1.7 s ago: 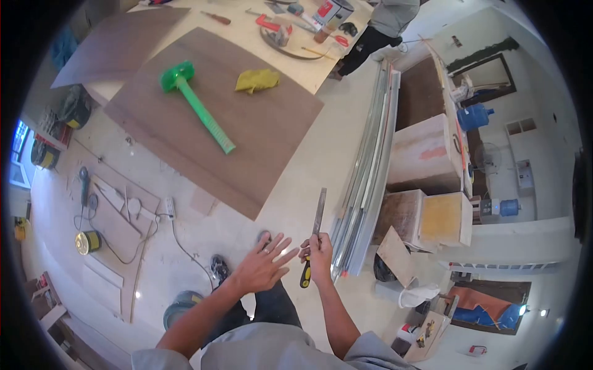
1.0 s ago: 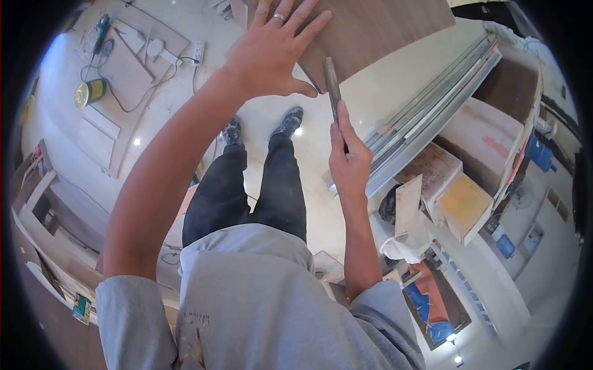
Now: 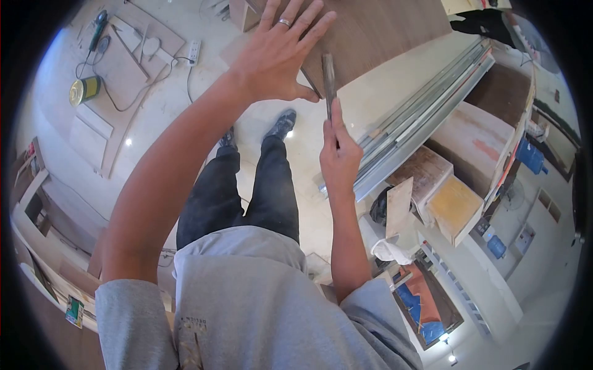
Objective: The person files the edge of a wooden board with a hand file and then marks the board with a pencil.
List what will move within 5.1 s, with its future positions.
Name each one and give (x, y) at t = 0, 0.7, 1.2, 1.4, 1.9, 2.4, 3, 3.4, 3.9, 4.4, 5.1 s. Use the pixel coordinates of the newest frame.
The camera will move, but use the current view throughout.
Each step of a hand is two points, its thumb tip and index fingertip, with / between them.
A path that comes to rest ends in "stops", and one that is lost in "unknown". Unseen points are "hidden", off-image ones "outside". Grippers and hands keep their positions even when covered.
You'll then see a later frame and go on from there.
hand file with black and yellow handle: (333, 117) (341, 113) (334, 124) (342, 99) (328, 131) (341, 116) (358, 94) (350, 96) (332, 119) (341, 117) (359, 84)
right hand: (329, 120)/(334, 100) (335, 118)/(345, 94) (331, 123)/(341, 101) (335, 108)/(346, 84) (324, 132)/(335, 109) (333, 119)/(347, 98) (351, 97)/(366, 75) (339, 107)/(354, 82) (326, 129)/(343, 97) (336, 126)/(352, 96) (353, 94)/(368, 67)

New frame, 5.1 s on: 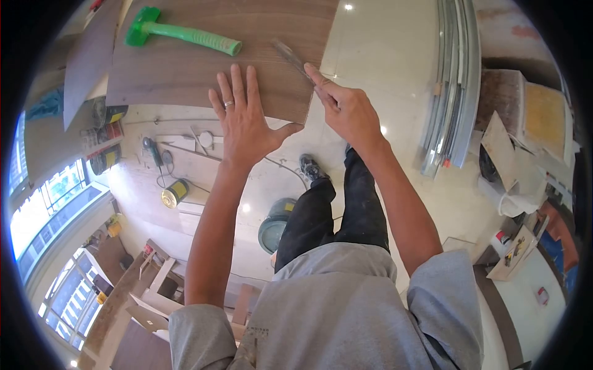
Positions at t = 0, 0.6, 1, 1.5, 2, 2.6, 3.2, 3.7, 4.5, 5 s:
hand file with black and yellow handle: (320, 89) (330, 109) (332, 113) (433, 179) (426, 188) (449, 162) (434, 70) outside (240, 3) (240, 3)
right hand: (324, 101)/(311, 70) (330, 109)/(320, 84) (338, 120)/(325, 93) (428, 174)/(432, 157) (423, 180)/(425, 164) (445, 156)/(447, 143) (429, 63)/(429, 51) outside unknown

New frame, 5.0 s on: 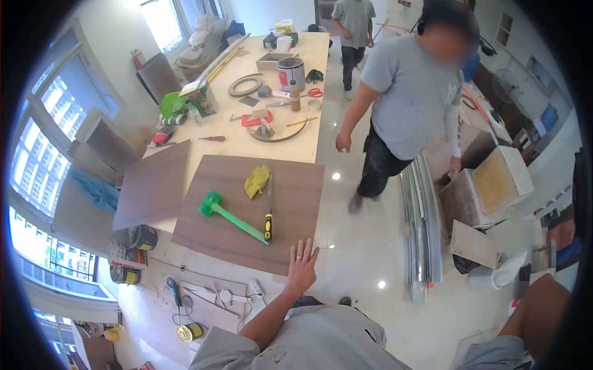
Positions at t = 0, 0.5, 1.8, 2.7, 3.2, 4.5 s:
yellow pencil: (301, 121) (301, 121) hidden (297, 119) (305, 82) (330, 275)
left hand: (311, 265)/(317, 248) (309, 265)/(317, 249) (314, 270)/(316, 246) (318, 237)/(319, 219) (316, 233)/(318, 215) unknown
right hand: (519, 184)/(517, 178) (490, 272)/(489, 254) (385, 84)/(395, 61) (311, 121)/(310, 120) (313, 92)/(309, 86) (314, 276)/(318, 275)

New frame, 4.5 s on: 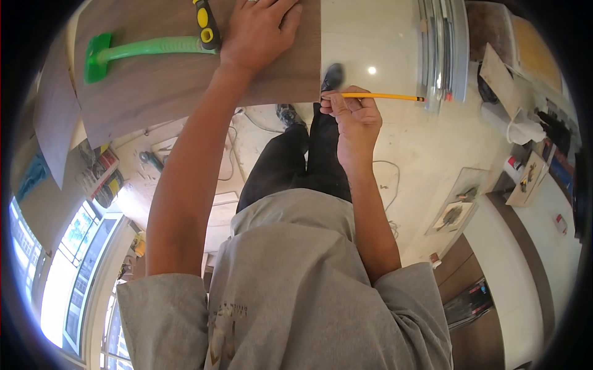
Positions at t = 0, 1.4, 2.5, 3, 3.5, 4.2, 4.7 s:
right hand: (335, 94)/(342, 89) (329, 95)/(338, 90) (328, 91)/(337, 88) (328, 91)/(337, 87) (327, 92)/(336, 87) (328, 84)/(337, 80) (328, 82)/(338, 78)

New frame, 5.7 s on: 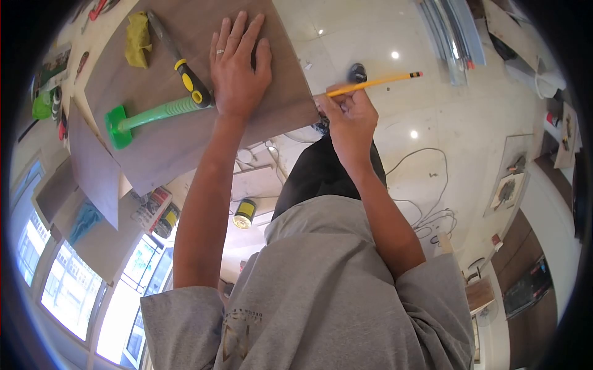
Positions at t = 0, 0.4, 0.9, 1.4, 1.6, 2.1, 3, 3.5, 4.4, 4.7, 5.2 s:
yellow pencil: (370, 83) (370, 86) (363, 63) (418, 132) (432, 135) (438, 138) (369, 97) (371, 100) (434, 119) (461, 188) (460, 156)
left hand: (263, 41)/(263, 17) (264, 41)/(263, 16) (264, 42)/(264, 17) (315, 99)/(295, 47) (330, 128)/(300, 61) (309, 82)/(271, 23) (299, 125)/(295, 72) (300, 126)/(296, 72) (299, 129)/(290, 71) (299, 129)/(293, 71) (307, 128)/(288, 68)
right hand: (318, 92)/(326, 86) (318, 95)/(327, 88) (316, 85)/(324, 78) (379, 136)/(385, 129) (399, 136)/(403, 130) (411, 138)/(414, 134) (330, 106)/(336, 103) (327, 108)/(335, 105) (406, 114)/(404, 116) (442, 177)/(442, 176) (440, 151)/(440, 151)

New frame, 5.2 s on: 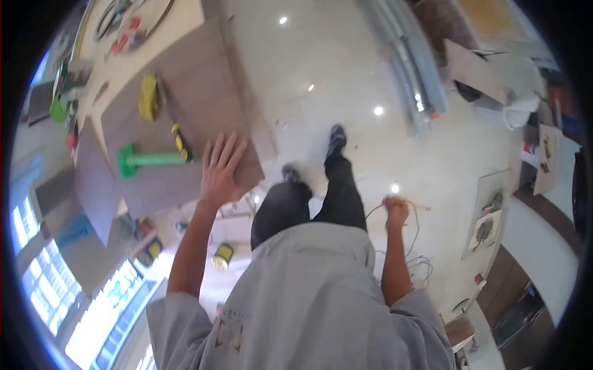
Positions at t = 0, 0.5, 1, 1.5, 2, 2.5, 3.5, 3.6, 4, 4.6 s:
yellow pencil: (409, 203) (333, 173) (297, 172) (298, 175) (298, 175) (299, 175) (295, 163) (292, 152) (291, 150) (365, 192)
right hand: (389, 200)/(388, 201) (307, 176)/(309, 170) (267, 176)/(272, 169) (267, 177)/(273, 171) (266, 176)/(272, 171) (268, 176)/(273, 171) (265, 167)/(270, 163) (262, 161)/(267, 156) (259, 157)/(266, 152) (338, 187)/(342, 184)

